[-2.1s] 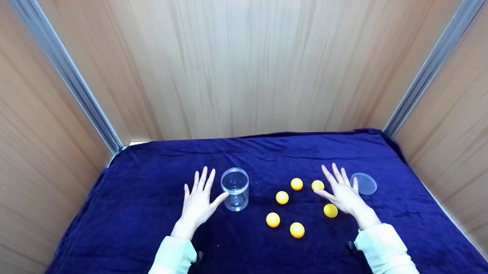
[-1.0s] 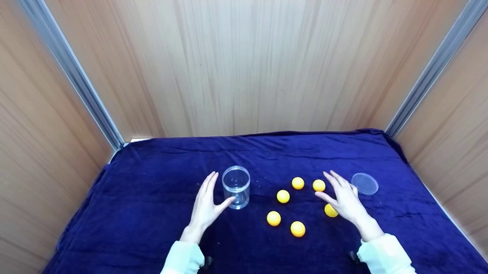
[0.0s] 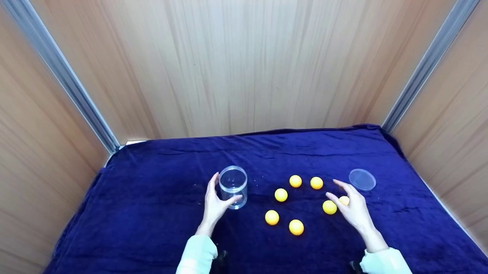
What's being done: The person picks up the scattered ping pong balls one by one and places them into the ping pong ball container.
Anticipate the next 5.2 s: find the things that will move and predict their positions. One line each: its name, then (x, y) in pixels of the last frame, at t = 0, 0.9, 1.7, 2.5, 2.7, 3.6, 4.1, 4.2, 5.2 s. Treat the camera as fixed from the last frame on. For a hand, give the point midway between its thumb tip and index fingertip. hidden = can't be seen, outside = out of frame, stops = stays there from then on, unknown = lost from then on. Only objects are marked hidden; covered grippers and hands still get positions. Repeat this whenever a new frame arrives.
orange ping pong ball: (345, 202) (345, 202) (345, 202) (345, 202) (345, 202) (345, 198) (334, 194) (330, 193) (294, 186)
right hand: (327, 188) (344, 192) (348, 199) (342, 203) (341, 203) (342, 199) (330, 195) (326, 193) (292, 188)

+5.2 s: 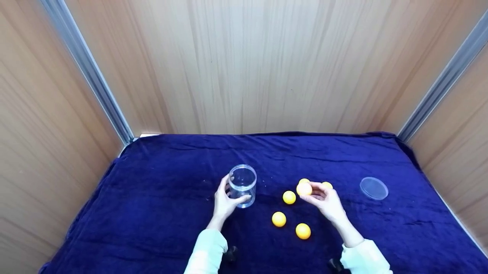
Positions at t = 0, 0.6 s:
orange ping pong ball: (304, 190) (285, 183)
right hand: (301, 191) (282, 185)

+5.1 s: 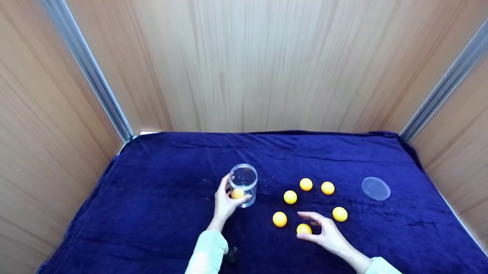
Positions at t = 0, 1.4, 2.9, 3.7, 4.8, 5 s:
orange ping pong ball: (303, 231) (304, 231) (285, 215) (267, 199) (249, 177) (249, 175)
right hand: (294, 224) (297, 231) (278, 215) (261, 198) (243, 176) (242, 175)

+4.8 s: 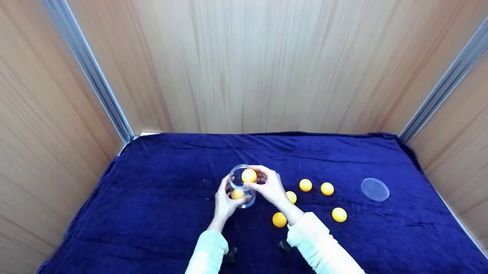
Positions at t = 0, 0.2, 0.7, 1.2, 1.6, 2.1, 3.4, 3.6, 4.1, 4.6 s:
orange ping pong ball: (249, 177) (249, 175) (249, 194) stops
right hand: (243, 176) (242, 175) (244, 174) (248, 177) (254, 183) (261, 193) (275, 211) (277, 212) (275, 217) (274, 219)

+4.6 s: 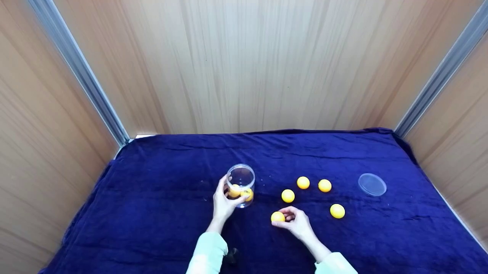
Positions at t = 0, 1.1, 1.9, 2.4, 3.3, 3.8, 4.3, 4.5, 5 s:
orange ping pong ball: (278, 218) (276, 214) (268, 203) (264, 196) (254, 185) (248, 178) (245, 174) (244, 174) (243, 181)
right hand: (273, 218) (271, 213) (265, 203) (259, 196) (250, 184) (244, 177) (240, 174) (240, 172) (245, 172)

